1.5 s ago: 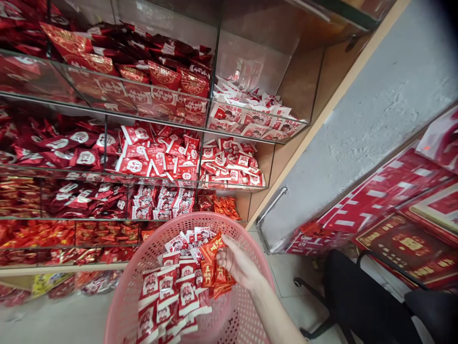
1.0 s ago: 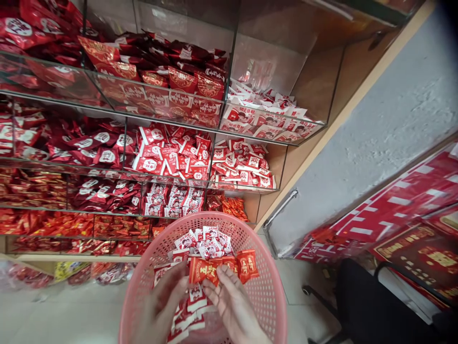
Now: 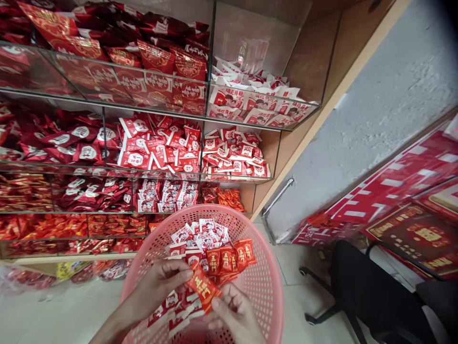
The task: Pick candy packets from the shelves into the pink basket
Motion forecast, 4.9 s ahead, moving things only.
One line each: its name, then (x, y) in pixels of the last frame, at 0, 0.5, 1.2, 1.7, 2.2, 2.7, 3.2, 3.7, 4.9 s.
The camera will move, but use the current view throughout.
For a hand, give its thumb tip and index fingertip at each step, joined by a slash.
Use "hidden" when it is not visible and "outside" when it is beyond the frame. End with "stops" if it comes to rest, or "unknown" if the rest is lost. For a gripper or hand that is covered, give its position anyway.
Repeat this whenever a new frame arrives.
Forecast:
pink perforated plastic basket: (203, 287) (203, 287) (203, 287) (203, 279) (201, 274) (200, 276) (201, 285) (201, 286) (202, 289)
orange-red candy packet with gold print: (203, 287) (211, 263) (212, 261) (212, 261) (212, 261) (212, 261) (212, 261) (212, 261) hidden
orange-red candy packet with gold print: hidden hidden hidden hidden hidden hidden (241, 199) (240, 213) (219, 257)
left hand: (195, 273)/(189, 288) (208, 249)/(199, 256) (211, 234)/(207, 244) (209, 209)/(212, 202) (210, 208)/(213, 203) (210, 207)/(212, 204) (210, 208)/(211, 206) (216, 210)/(211, 208) (216, 210)/(213, 208)
right hand: (214, 298)/(218, 304) (245, 286)/(243, 281) (246, 269)/(245, 266) (235, 199)/(230, 196) (231, 206)/(232, 201) (232, 200)/(232, 200) (244, 199)/(240, 202) (241, 211)/(240, 209) (220, 247)/(215, 244)

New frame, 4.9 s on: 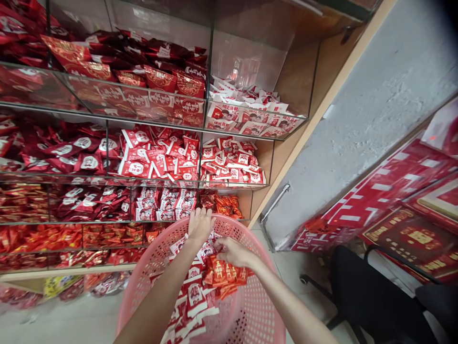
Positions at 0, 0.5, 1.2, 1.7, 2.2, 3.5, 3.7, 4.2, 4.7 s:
pink perforated plastic basket: (201, 298) (200, 296) (200, 301) (200, 300) (199, 297) (202, 278) (201, 281) (201, 284) (199, 285)
orange-red candy packet with gold print: (218, 265) (226, 309) (220, 309) (240, 261) (246, 262) stops
right hand: (219, 255)/(214, 251) (230, 220)/(227, 222) (224, 325)/(224, 334) (239, 264)/(245, 266) (237, 222)/(246, 232) (215, 197)/(218, 197) (218, 202)/(220, 200) (225, 196)/(225, 205) (221, 217)/(223, 207)

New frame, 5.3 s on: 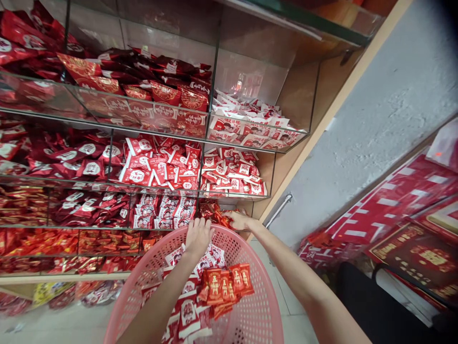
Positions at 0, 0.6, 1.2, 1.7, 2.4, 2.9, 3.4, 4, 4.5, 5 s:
pink perforated plastic basket: (194, 306) (193, 308) (191, 311) (191, 316) (190, 316) (191, 316) (191, 315) (190, 313) stops
orange-red candy packet with gold print: hidden (231, 214) (244, 249) (248, 273) (233, 278) (228, 280) stops
right hand: (229, 223)/(221, 217) (224, 216)/(226, 211) (252, 239)/(232, 251) (250, 266)/(241, 272) (236, 268)/(236, 277) (231, 267)/(230, 271) (235, 274)/(229, 268) (230, 298)/(222, 267) (232, 220)/(231, 217) (234, 219)/(233, 218)

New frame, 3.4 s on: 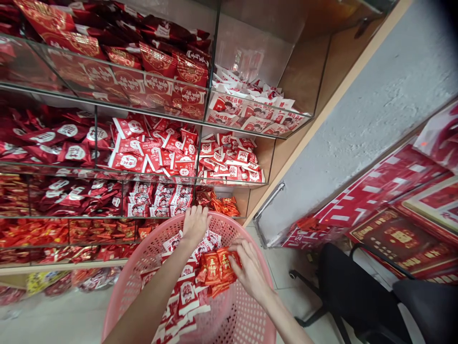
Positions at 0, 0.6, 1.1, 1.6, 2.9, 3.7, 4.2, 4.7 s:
orange-red candy packet with gold print: hidden hidden hidden hidden (253, 244) (255, 255) (246, 255) (242, 255)
right hand: (232, 257)/(226, 252) (227, 279)/(219, 252) (228, 207)/(227, 204) (230, 206)/(229, 205) (257, 249)/(257, 247) (262, 258)/(259, 247) (243, 256)/(245, 247) (244, 260)/(244, 249)

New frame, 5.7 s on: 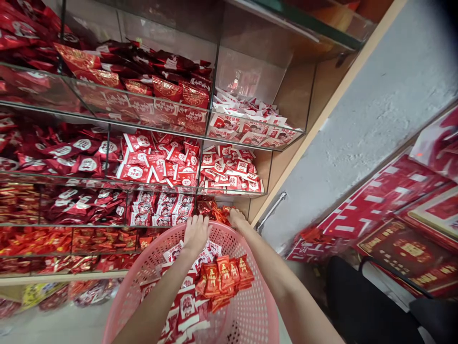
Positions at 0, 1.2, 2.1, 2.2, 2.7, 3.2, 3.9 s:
orange-red candy packet with gold print: hidden (240, 249) (236, 266) (236, 266) (233, 267) stops
right hand: (226, 216)/(229, 215) (242, 244)/(242, 235) (235, 274)/(229, 258) (236, 272)/(229, 256) (233, 268)/(228, 255) (234, 269)/(228, 261) (236, 230)/(231, 225)

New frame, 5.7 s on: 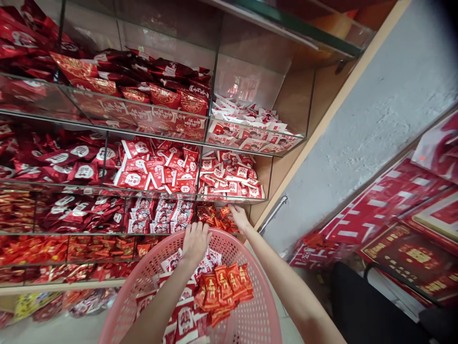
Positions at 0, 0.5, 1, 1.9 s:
pink perforated plastic basket: (190, 310) (189, 321) stops
orange-red candy packet with gold print: (225, 212) (233, 247) (234, 261) (224, 277)
right hand: (230, 204)/(225, 209) (235, 234)/(232, 243) (231, 249)/(236, 256) (220, 265)/(219, 265)

